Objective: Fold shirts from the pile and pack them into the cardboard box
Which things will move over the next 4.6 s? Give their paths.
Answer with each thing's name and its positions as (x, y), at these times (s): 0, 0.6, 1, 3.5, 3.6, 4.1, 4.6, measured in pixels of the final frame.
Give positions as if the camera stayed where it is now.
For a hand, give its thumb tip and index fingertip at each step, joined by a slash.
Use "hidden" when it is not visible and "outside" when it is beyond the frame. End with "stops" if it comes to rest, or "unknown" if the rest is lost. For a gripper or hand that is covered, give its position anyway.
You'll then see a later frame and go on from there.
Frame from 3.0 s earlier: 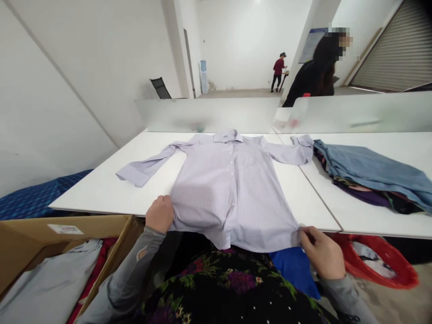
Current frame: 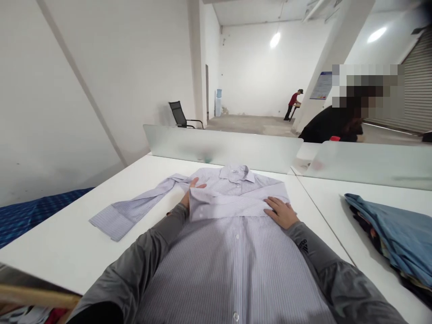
right hand: (265, 210)/(263, 201) (267, 207)/(267, 196) (249, 206)/(248, 192) (284, 188)/(271, 197) (287, 191)/(275, 198) (281, 202)/(279, 198) (248, 214)/(246, 204)

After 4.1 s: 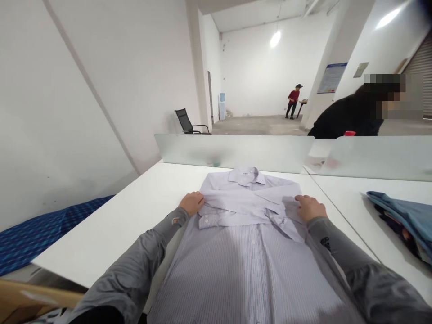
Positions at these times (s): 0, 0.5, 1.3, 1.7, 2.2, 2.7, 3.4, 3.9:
lavender striped shirt: (250, 237) (249, 232) (249, 238) (250, 240) (249, 239) (252, 249) (259, 286) (250, 225)
left hand: (205, 198)/(202, 201) (212, 181)/(213, 180) (219, 201)/(219, 193) (217, 218)/(222, 210) (203, 233)/(210, 221) outside/(136, 319) outside (194, 188)/(197, 190)
right hand: (297, 203)/(293, 199) (262, 216)/(259, 206) (264, 213)/(266, 202) (269, 226)/(265, 213) (282, 235)/(278, 224) outside outside (342, 204)/(338, 205)

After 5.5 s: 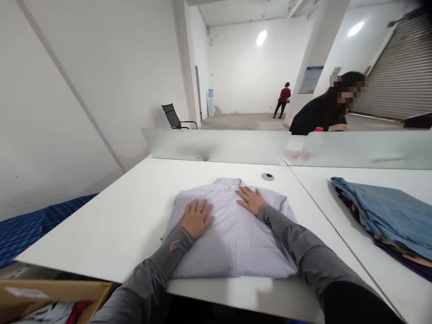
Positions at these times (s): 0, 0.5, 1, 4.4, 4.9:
blue checked shirt: (386, 212) (386, 212) (386, 212) (386, 212) (422, 231)
left hand: (213, 218)/(212, 206) (211, 217)/(211, 206) (236, 250)/(236, 231) unknown
right hand: (238, 201)/(236, 192) (297, 225)/(302, 217) (255, 212)/(250, 202) (262, 254)/(258, 253) (412, 225)/(419, 228)

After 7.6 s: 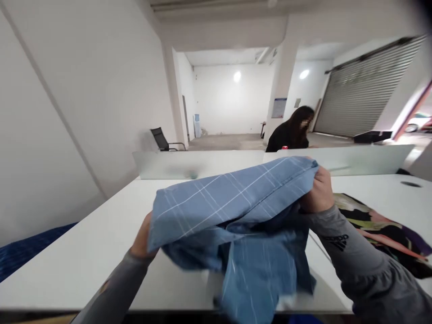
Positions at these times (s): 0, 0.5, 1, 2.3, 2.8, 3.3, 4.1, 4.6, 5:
blue checked shirt: (240, 221) (230, 228) (232, 236) (232, 236) (229, 239) stops
left hand: (169, 213)/(173, 210) (176, 199)/(172, 202) (218, 217)/(227, 205) (188, 239)/(192, 222) unknown
right hand: (296, 166)/(289, 166) (247, 161)/(249, 161) (241, 238)/(243, 231) (251, 237)/(247, 225) (250, 206)/(246, 204) (244, 184)/(244, 186) (231, 197)/(230, 186) (238, 198)/(239, 188) (251, 200)/(250, 194)

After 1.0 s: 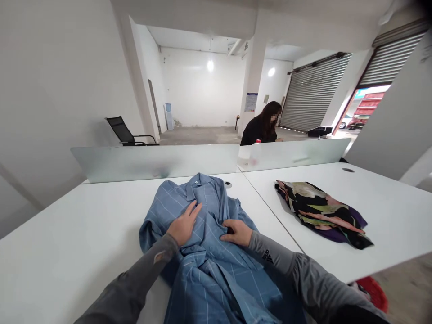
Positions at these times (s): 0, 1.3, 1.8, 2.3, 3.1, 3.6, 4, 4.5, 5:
blue checked shirt: (209, 243) (209, 241) (206, 242) (203, 241) (207, 240) (202, 238) (205, 240) (204, 232) (204, 238)
left hand: (194, 222)/(203, 207) (155, 258)/(160, 235) unknown
right hand: (220, 242)/(222, 234) (230, 240)/(226, 226) (228, 204)/(224, 202) (222, 181)/(221, 182) (208, 195)/(206, 183) (215, 196)/(216, 185) (228, 196)/(228, 191) (188, 258)/(184, 262) (229, 246)/(227, 237)

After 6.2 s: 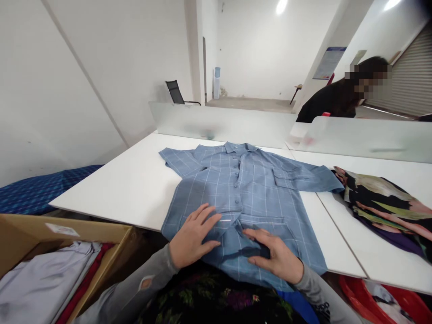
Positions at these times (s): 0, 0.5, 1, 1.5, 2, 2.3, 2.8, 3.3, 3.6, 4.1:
blue checked shirt: (242, 200) (241, 203) (241, 203) (241, 200) (241, 202) (241, 202) (239, 196) (232, 189) stops
left hand: (215, 239)/(220, 224) (197, 208)/(197, 205) (175, 235)/(164, 228) (169, 223)/(171, 222) (230, 250)/(231, 237) (233, 241)/(231, 240) (247, 209)/(245, 201) (229, 197)/(230, 200) (236, 202)/(238, 202) (191, 171)/(189, 172)
right hand: (250, 256)/(242, 231) (261, 270)/(253, 262) (246, 251)/(245, 251) (256, 240)/(253, 235) (266, 226)/(268, 227) (245, 276)/(238, 267) (252, 165)/(250, 168) (241, 151)/(241, 153) (240, 151)/(239, 152) (241, 148)/(241, 149)

